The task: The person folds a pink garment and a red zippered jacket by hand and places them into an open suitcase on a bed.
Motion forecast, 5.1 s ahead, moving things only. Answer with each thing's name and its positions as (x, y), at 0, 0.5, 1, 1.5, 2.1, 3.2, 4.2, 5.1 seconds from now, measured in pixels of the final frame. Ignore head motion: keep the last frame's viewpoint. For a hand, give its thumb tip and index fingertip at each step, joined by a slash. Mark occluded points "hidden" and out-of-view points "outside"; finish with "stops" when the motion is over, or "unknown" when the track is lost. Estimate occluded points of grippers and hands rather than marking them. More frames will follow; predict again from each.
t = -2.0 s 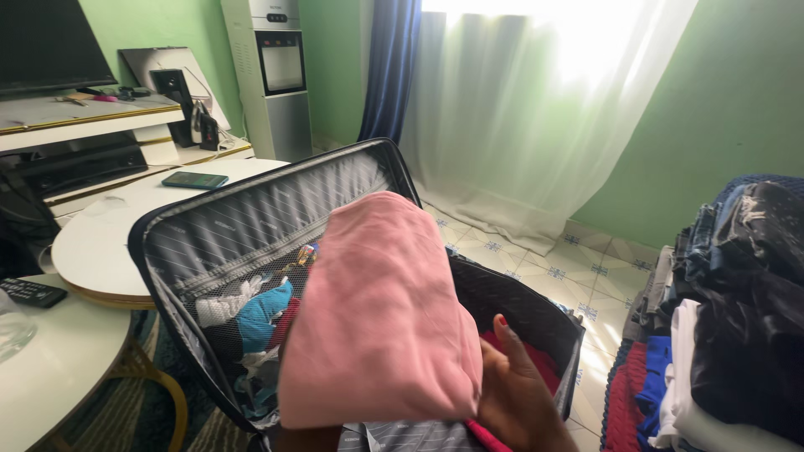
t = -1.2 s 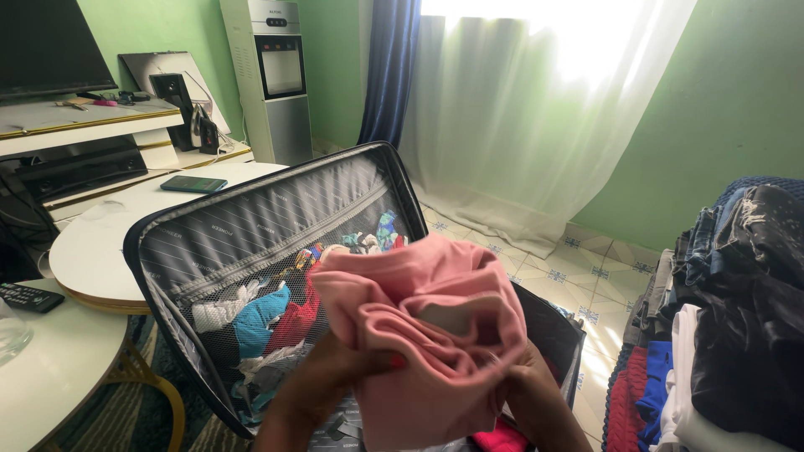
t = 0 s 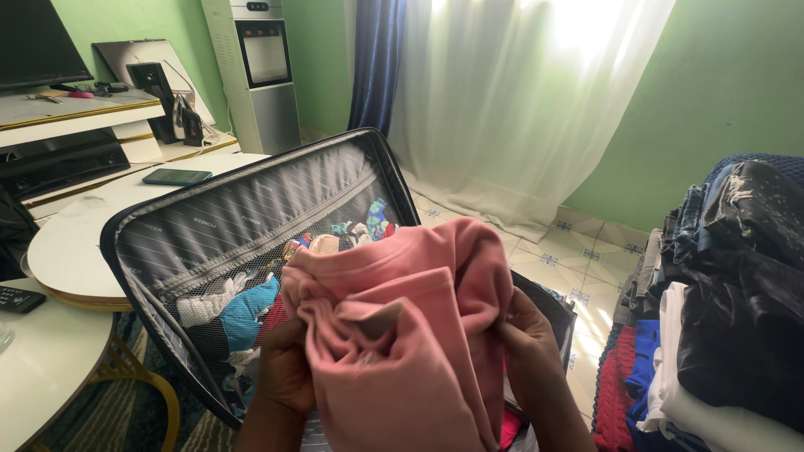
pink sweatshirt with lettering: (400, 333) (408, 329) (403, 343) (414, 347) (410, 352) (400, 349) (387, 370) (369, 349)
left hand: (305, 326)/(329, 305) (333, 327)/(352, 297) (329, 332)/(348, 296) (354, 339)/(362, 302) (353, 340)/(344, 316) (349, 324)/(357, 299) (338, 252)/(386, 259) (397, 286)/(393, 268)
right hand: (489, 317)/(483, 286) (516, 307)/(499, 286) (482, 323)/(470, 309) (500, 325)/(482, 296) (450, 354)/(429, 327) (458, 341)/(449, 315) (461, 327)/(449, 315) (414, 332)/(401, 303)

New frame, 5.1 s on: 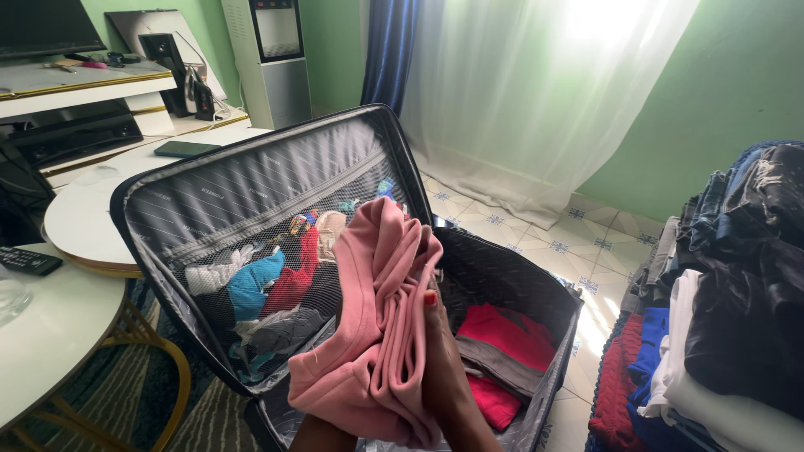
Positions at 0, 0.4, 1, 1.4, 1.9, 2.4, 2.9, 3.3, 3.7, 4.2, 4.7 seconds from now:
pink sweatshirt with lettering: (374, 326) (407, 319) (417, 321) (415, 316) (420, 323) (419, 320) (408, 326) (458, 308) (426, 278) (387, 275) (425, 306)
left hand: (404, 265)/(400, 247) (411, 284)/(402, 251) (434, 290)/(401, 247) (408, 310)/(414, 303) (407, 288)/(412, 291) (395, 281)/(409, 266) (439, 263)/(473, 246) (366, 250)/(417, 254) (367, 285)/(422, 276) (363, 297)/(371, 275) (380, 326)/(396, 304)
right hand: (420, 311)/(407, 283) (428, 311)/(414, 281) (422, 316)/(415, 295) (432, 314)/(423, 299) (447, 314)/(437, 302) (437, 312)/(431, 282) (446, 297)/(437, 279) (490, 300)/(480, 271) (463, 304)/(448, 278) (492, 305)/(503, 253) (486, 311)/(468, 273)

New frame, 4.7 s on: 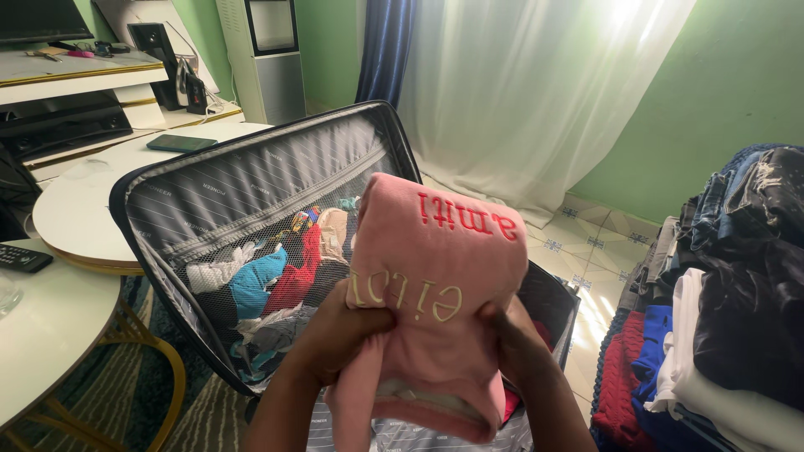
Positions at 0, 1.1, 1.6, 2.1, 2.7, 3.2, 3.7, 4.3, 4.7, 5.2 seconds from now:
pink sweatshirt with lettering: (431, 301) (440, 313) (424, 321) (419, 324) (410, 325) (413, 333) (399, 334) (400, 324) (401, 320) (389, 309)
left hand: (387, 321)/(403, 298) (407, 257)/(407, 253) (403, 279)/(411, 280) (388, 286)/(397, 278) (363, 283)/(385, 276) (378, 304)/(389, 281) (368, 298)/(372, 265) (359, 286)/(362, 258) (353, 280)/(356, 257) (328, 265)/(339, 250)
right hand: (493, 307)/(472, 269) (513, 267)/(493, 262) (500, 278)/(482, 269) (474, 305)/(466, 277) (484, 277)/(468, 274) (456, 294)/(453, 280) (446, 299)/(439, 283) (477, 270)/(462, 271) (494, 266)/(471, 259) (469, 300)/(459, 289)

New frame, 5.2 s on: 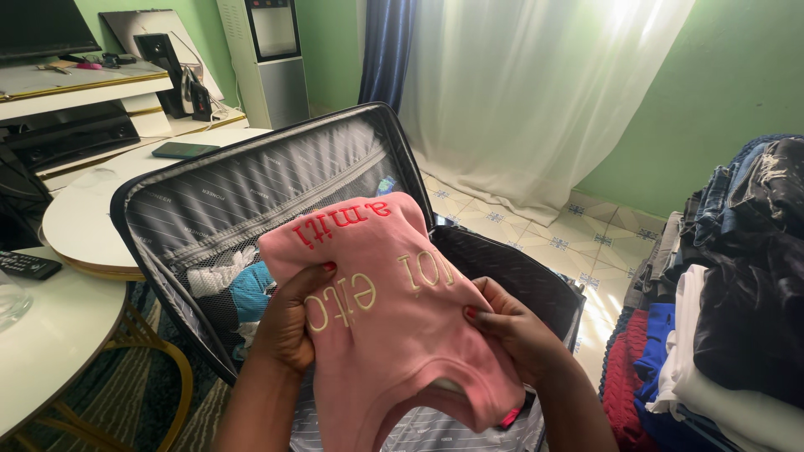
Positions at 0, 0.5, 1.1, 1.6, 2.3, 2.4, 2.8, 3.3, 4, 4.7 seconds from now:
pink sweatshirt with lettering: (389, 314) (385, 322) (406, 335) (428, 272) (539, 251) (548, 243) (641, 192) (726, 169) (738, 230) outside
left hand: (327, 271)/(338, 256) (336, 276)/(352, 262) (344, 274)/(370, 271) (262, 264)/(327, 243) (462, 248)/(465, 249) (465, 227)/(466, 234) (565, 136)/(553, 126) (646, 116)/(649, 133) (660, 201)/(646, 171) (709, 244)/(706, 280)
right hand: (469, 304)/(459, 293) (450, 310)/(447, 308) (447, 328)/(430, 302) (506, 283)/(482, 249) (556, 294)/(572, 262) (604, 278)/(588, 247) (774, 181)/(673, 197) (790, 184)/(738, 184) (731, 222)/(742, 200) outside

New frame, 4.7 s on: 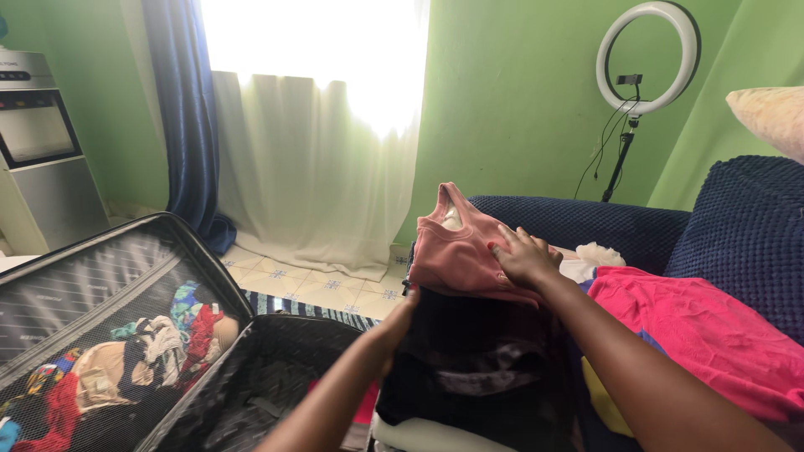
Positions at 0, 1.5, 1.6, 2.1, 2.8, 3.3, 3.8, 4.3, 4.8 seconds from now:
pink sweatshirt with lettering: (471, 254) (413, 253) stops
red and grey zippered jacket: (361, 409) (361, 409) (361, 409) (361, 409) (361, 409) (391, 326) (360, 367) (339, 403) (316, 345)
left hand: (417, 286)/(438, 308) (348, 282)/(367, 306) (338, 285)/(360, 307) (285, 300)/(309, 307) (241, 287)/(282, 283) (230, 291)/(272, 289) (224, 297)/(258, 288) (195, 288)/(223, 280) (187, 349)/(209, 338)
right hand: (488, 247)/(501, 225) (372, 263)/(369, 243) (361, 271)/(359, 252) (386, 292)/(383, 291) (392, 334)/(390, 349) (422, 324)/(414, 354) (371, 372)/(361, 373) (361, 404)/(350, 412) (356, 344)/(339, 341)

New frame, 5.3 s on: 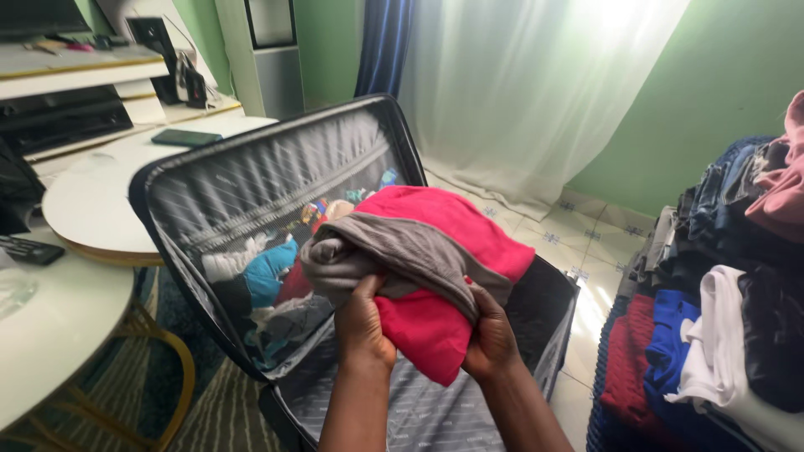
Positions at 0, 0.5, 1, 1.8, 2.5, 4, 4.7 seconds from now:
red and grey zippered jacket: (421, 266) (358, 304) (413, 330) (365, 319) (397, 338) (381, 364) (358, 356)
left hand: (383, 267)/(381, 254) (383, 314)/(383, 299) (419, 349)/(415, 306) (349, 315)/(363, 303) (409, 351)/(405, 337) (363, 329)/(362, 312) (325, 299)/(306, 289)
right hand: (475, 280)/(463, 271) (467, 313)/(438, 302) (478, 321)/(467, 305) (491, 324)/(476, 303) (461, 303)/(450, 289) (464, 300)/(439, 293) (479, 275)/(469, 270)

